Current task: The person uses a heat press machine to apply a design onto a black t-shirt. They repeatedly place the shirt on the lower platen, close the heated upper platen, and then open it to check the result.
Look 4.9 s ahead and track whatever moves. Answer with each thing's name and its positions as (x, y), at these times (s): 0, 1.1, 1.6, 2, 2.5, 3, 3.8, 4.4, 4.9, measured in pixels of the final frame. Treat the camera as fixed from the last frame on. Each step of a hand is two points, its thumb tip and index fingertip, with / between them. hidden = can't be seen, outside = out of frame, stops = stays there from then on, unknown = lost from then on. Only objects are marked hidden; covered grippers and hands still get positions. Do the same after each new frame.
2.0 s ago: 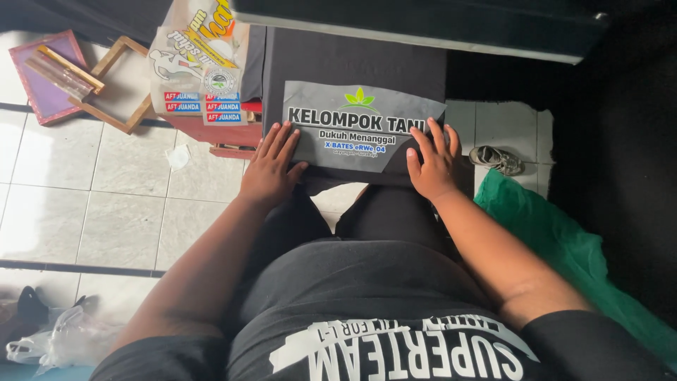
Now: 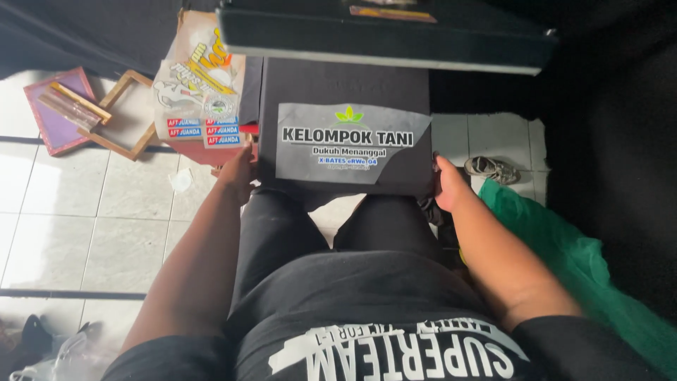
black t-shirt: (345, 114) (334, 123) (335, 121) (332, 122) (334, 115) stops
left hand: (250, 139)/(240, 158) (218, 118)/(219, 122) (230, 139)/(236, 151) (226, 165)/(230, 164) (228, 154)/(223, 162) (242, 169)/(220, 151) (288, 178)/(272, 145) (282, 176)/(270, 147) (277, 175)/(275, 148)
right hand: (431, 153)/(420, 160) (451, 130)/(441, 136) (436, 150)/(428, 158) (438, 192)/(439, 190) (447, 170)/(456, 173) (443, 175)/(457, 158) (387, 184)/(389, 155) stops

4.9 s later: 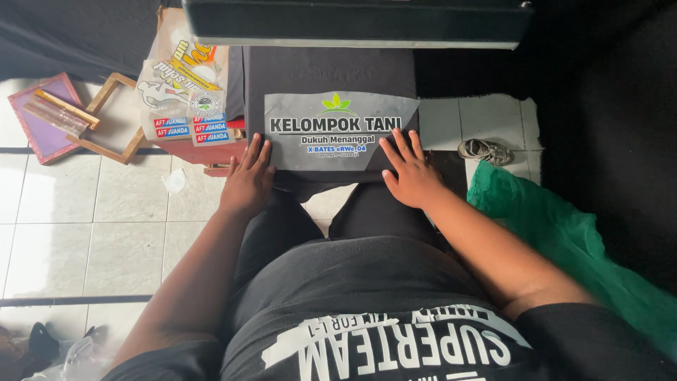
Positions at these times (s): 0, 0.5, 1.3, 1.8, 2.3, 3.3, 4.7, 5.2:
heat press upper platen with handle: (358, 19) (358, 19) (358, 19) (358, 19) (358, 19) (353, 21) (342, 98) (342, 98)
left hand: (274, 169)/(269, 142) (273, 170)/(270, 143) (272, 171)/(267, 143) (271, 172)/(265, 142) (199, 110)/(212, 122) (230, 44)/(212, 81) (331, 136)/(306, 94) (329, 132)/(309, 93)
right hand: (387, 175)/(383, 143) (386, 175)/(382, 143) (386, 175)/(382, 143) (385, 175)/(382, 142) (455, 112)/(452, 104) (479, 60)/(485, 91) (370, 140)/(379, 97) (371, 135)/(378, 98)

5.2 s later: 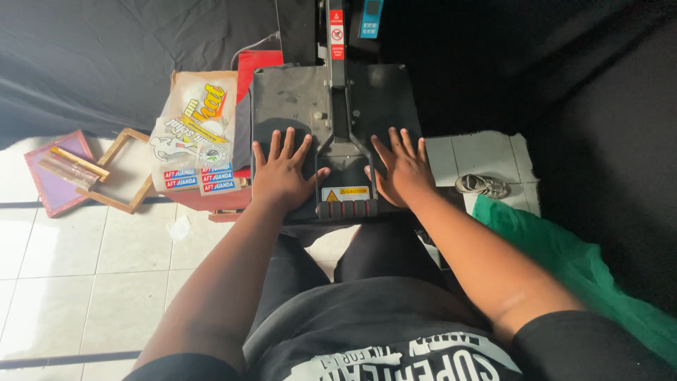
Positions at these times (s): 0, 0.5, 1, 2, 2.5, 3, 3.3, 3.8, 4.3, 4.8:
left hand: (328, 170)/(308, 136) (329, 173)/(309, 133) (326, 171)/(298, 125) (326, 167)/(311, 140) (325, 167)/(306, 130) (324, 166)/(299, 123) (326, 165)/(311, 137) (325, 165)/(305, 126) (326, 166)/(303, 125) (325, 165)/(309, 133)
right hand: (367, 171)/(372, 138) (373, 172)/(375, 133) (374, 169)/(389, 124) (376, 170)/(371, 141) (376, 170)/(378, 132) (377, 169)/(383, 126) (376, 169)/(371, 140) (376, 168)/(383, 126) (376, 166)/(386, 124) (372, 168)/(374, 135)

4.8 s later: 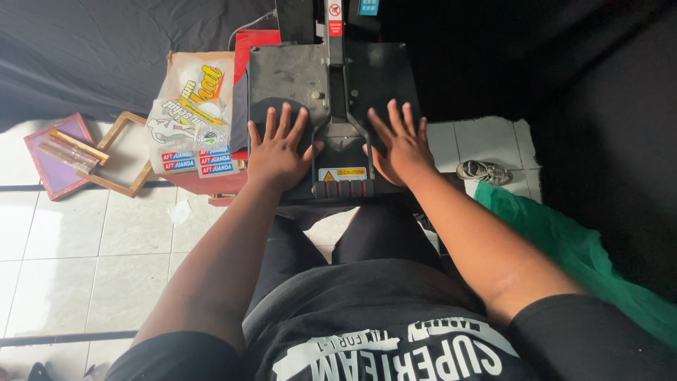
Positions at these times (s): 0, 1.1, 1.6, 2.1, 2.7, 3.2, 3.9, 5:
left hand: (319, 144)/(304, 112) (320, 146)/(306, 119) (320, 148)/(307, 122) (300, 129)/(246, 108) (312, 157)/(285, 126) (313, 157)/(286, 126) (318, 155)/(293, 113) (318, 158)/(297, 115)
right hand: (368, 148)/(371, 113) (372, 126)/(371, 105) (372, 152)/(388, 124) (373, 152)/(387, 123) (371, 154)/(368, 127) (382, 122)/(383, 101) (373, 152)/(382, 107) (373, 153)/(377, 119)

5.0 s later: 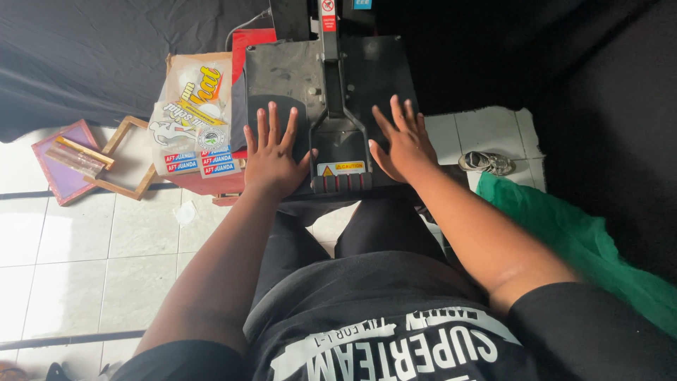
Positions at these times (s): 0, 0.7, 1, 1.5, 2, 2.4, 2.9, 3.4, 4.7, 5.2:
left hand: (316, 152)/(294, 110) (315, 152)/(296, 114) (315, 153)/(293, 113) (316, 153)/(289, 109) (315, 153)/(297, 117) (317, 153)/(302, 122) (315, 154)/(288, 107) (316, 152)/(294, 109) (315, 150)/(293, 109) (317, 151)/(303, 121)
right hand: (371, 145)/(374, 111) (372, 143)/(377, 102) (370, 146)/(375, 107) (371, 146)/(381, 100) (368, 148)/(368, 111) (368, 151)/(362, 118) (369, 149)/(376, 102) (370, 148)/(370, 102) (370, 146)/(375, 101) (368, 147)/(364, 117)

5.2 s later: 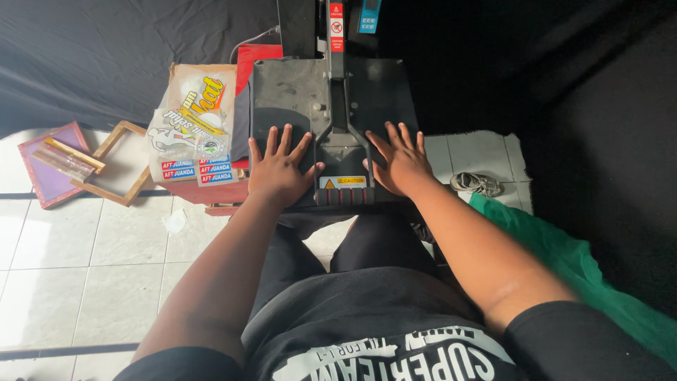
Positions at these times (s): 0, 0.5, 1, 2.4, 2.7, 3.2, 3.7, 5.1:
right hand: (370, 163)/(367, 134) (376, 176)/(376, 155) (371, 169)/(373, 133) (370, 162)/(379, 119) (372, 163)/(368, 130) (373, 158)/(381, 117) (375, 159)/(379, 118) (372, 165)/(368, 134)

